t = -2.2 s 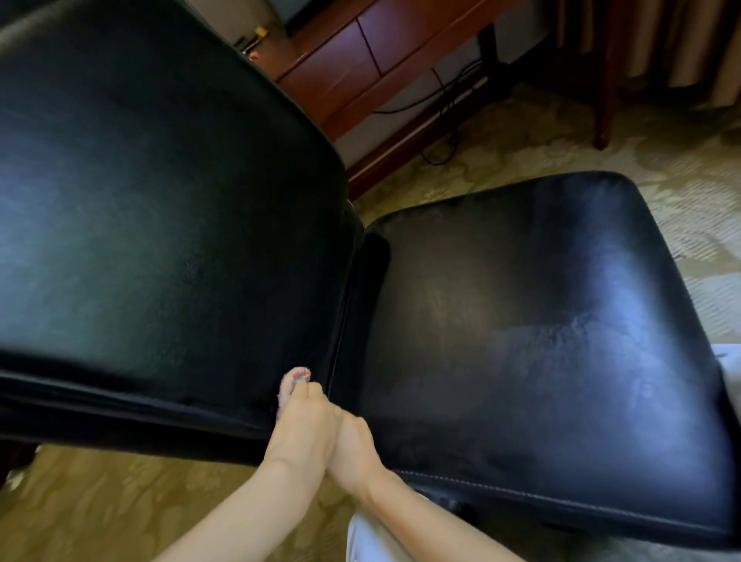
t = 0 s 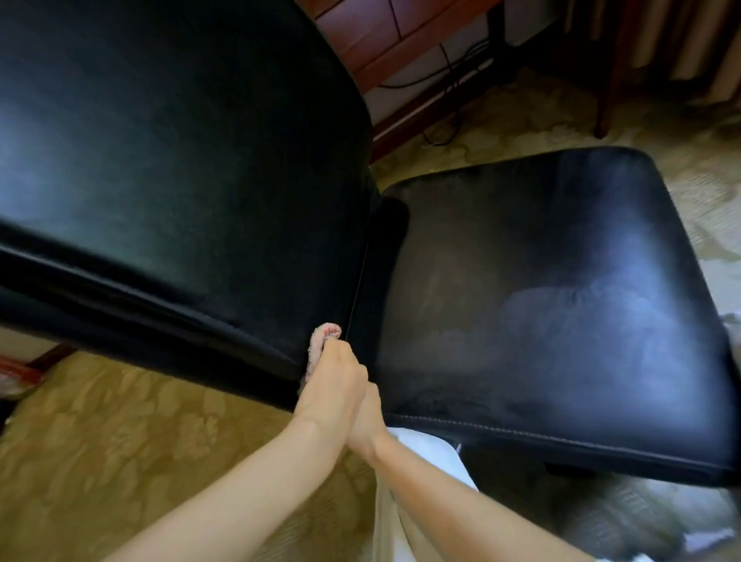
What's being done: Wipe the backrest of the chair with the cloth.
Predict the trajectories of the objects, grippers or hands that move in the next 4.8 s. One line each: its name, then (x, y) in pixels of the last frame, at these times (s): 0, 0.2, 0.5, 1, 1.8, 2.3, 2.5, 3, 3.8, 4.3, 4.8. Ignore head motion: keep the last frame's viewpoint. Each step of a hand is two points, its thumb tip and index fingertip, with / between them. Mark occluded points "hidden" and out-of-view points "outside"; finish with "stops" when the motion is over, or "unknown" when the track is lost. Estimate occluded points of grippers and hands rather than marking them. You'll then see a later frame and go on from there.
pink and grey-blue cloth: hidden hidden (262, 380) (181, 264) (310, 361) (254, 399) (189, 386) (204, 370) (236, 431) (276, 488) (360, 558)
black leather swivel chair: (232, 197) (232, 197) (232, 197) (213, 147) (269, 197) (258, 200) (258, 184) (244, 171) (215, 194) (208, 227) (235, 263)

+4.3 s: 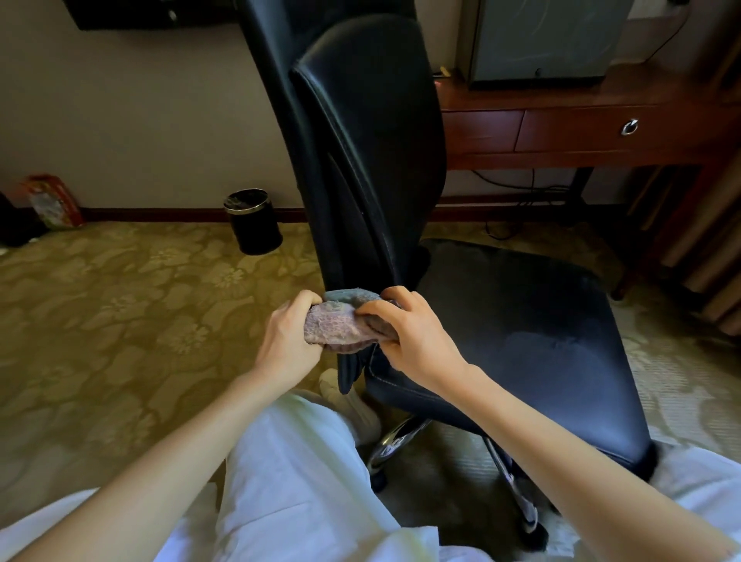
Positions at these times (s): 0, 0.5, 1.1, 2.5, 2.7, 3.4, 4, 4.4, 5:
pink and grey-blue cloth: (345, 321) (381, 363) (483, 427) outside outside outside outside outside outside
black leather swivel chair: (365, 185) (378, 212) (425, 236) (559, 233) (573, 241) (691, 224) stops
left hand: (314, 339)/(323, 310) (346, 382)/(354, 356) (447, 443)/(453, 412) (733, 481)/outside outside outside outside outside outside
right hand: (380, 337)/(360, 308) (414, 381)/(396, 351) (527, 438)/(510, 404) outside outside outside outside outside outside

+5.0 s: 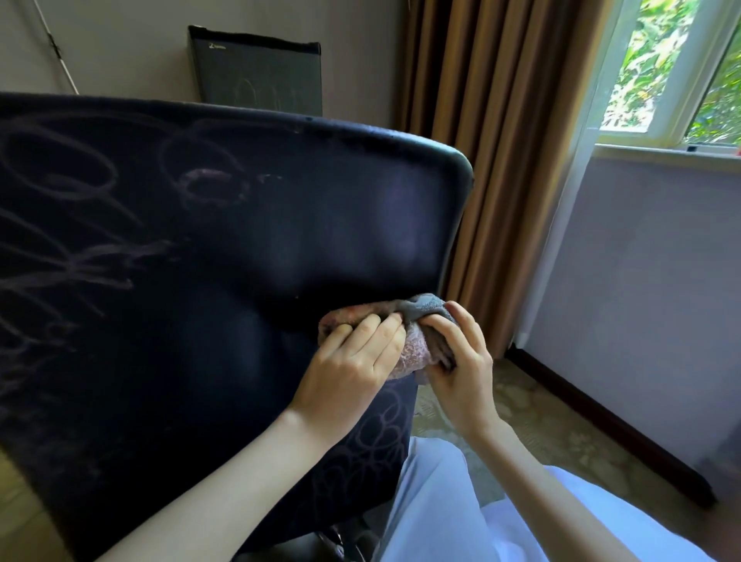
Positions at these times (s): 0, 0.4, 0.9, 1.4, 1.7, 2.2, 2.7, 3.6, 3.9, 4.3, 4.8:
pink and grey-blue cloth: (405, 334) (402, 385) (472, 253) (430, 319) (416, 376) (433, 337) (414, 314) (401, 421) (384, 316) (344, 241) (334, 424)
left hand: (379, 340)/(401, 324) (382, 389)/(396, 382) (441, 238)/(453, 228) (412, 319)/(426, 304) (405, 376)/(418, 367) (416, 337)/(422, 333) (385, 319)/(402, 306) (383, 418)/(391, 419) (344, 310)/(361, 305) (290, 226)/(313, 216) (313, 427)/(328, 415)
right hand: (435, 347)/(425, 316) (430, 400)/(416, 368) (472, 264)/(478, 225) (449, 333)/(443, 295) (435, 403)/(427, 354) (450, 354)/(443, 312) (441, 323)/(433, 291) (419, 436)/(406, 399) (409, 322)/(398, 290) (379, 255)/(365, 209) (365, 442)/(351, 403)

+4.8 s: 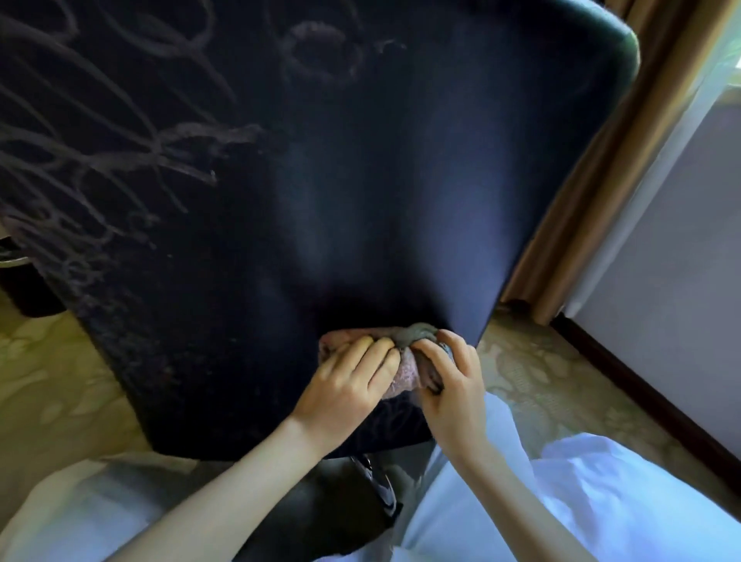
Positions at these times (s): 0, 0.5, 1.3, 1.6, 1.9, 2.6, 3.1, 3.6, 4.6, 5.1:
pink and grey-blue cloth: (397, 359) (407, 369) (399, 18) (362, 200) (354, 327) (391, 367) (513, 74) (408, 286) outside (227, 127)
left hand: (379, 358)/(393, 350) (387, 358)/(396, 364) outside (305, 189)/(341, 172) (326, 319)/(344, 312) (361, 363)/(379, 351) (437, 25)/outside (386, 281)/(401, 272) outside (146, 127)/(195, 97)
right hand: (424, 382)/(415, 341) (427, 392)/(416, 351) (464, 50)/outside (407, 217)/(398, 172) (391, 336)/(384, 307) (419, 379)/(405, 341) (564, 91)/outside (453, 301)/(442, 261) outside (308, 139)/(290, 102)

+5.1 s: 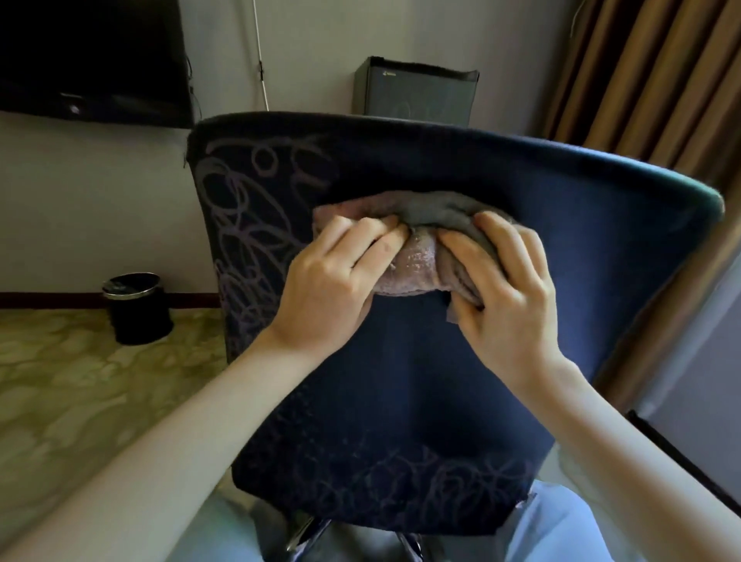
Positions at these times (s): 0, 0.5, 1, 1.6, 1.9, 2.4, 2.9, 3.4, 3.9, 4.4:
pink and grey-blue cloth: (413, 243) (447, 345) (472, 256) (335, 298) (333, 377) (340, 418) (298, 180) (271, 312) (275, 419) (279, 207)
left hand: (366, 242)/(394, 223) (420, 339)/(434, 332) (431, 249)/(443, 234) (290, 304)/(309, 283) (298, 375)/(318, 366) (316, 415)/(329, 407) (237, 179)/(256, 144) (238, 317)/(242, 296) (229, 431)/(260, 398) (227, 201)/(242, 172)
right hand: (470, 256)/(456, 229) (492, 353)/(476, 332) (514, 262)/(497, 232) (389, 308)/(367, 282) (376, 387)/(359, 360) (378, 434)/(360, 404) (351, 185)/(334, 145) (318, 321)/(291, 300) (320, 440)/(295, 409) (338, 202)/(326, 172)

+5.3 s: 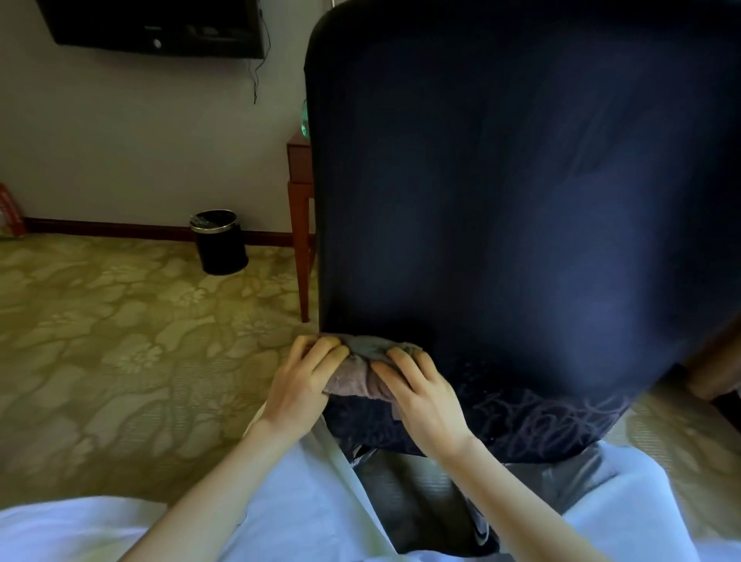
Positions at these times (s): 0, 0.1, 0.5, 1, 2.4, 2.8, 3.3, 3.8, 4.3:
pink and grey-blue cloth: (360, 366) (365, 353) (512, 82) (463, 286) (509, 142) (459, 330) (445, 422) (541, 368) (667, 292)
black leather swivel chair: (509, 226) (509, 226) (509, 226) (509, 226) (509, 226) (509, 226) (509, 226) (509, 226) (667, 237)
left hand: (313, 382)/(345, 349) (318, 370)/(350, 332) (452, 83)/(465, 19) (409, 286)/(439, 266) (443, 139)/(467, 110) (435, 315)/(443, 316) (425, 417)/(435, 413) (504, 362)/(525, 355) (626, 292)/(655, 290)
right hand: (399, 388)/(378, 358) (407, 370)/(387, 340) (601, 84)/(591, 16) (515, 298)/(499, 274) (581, 157)/(563, 107) (504, 341)/(492, 318) (470, 452)/(460, 416) (572, 393)/(567, 347) (715, 307)/(711, 270)

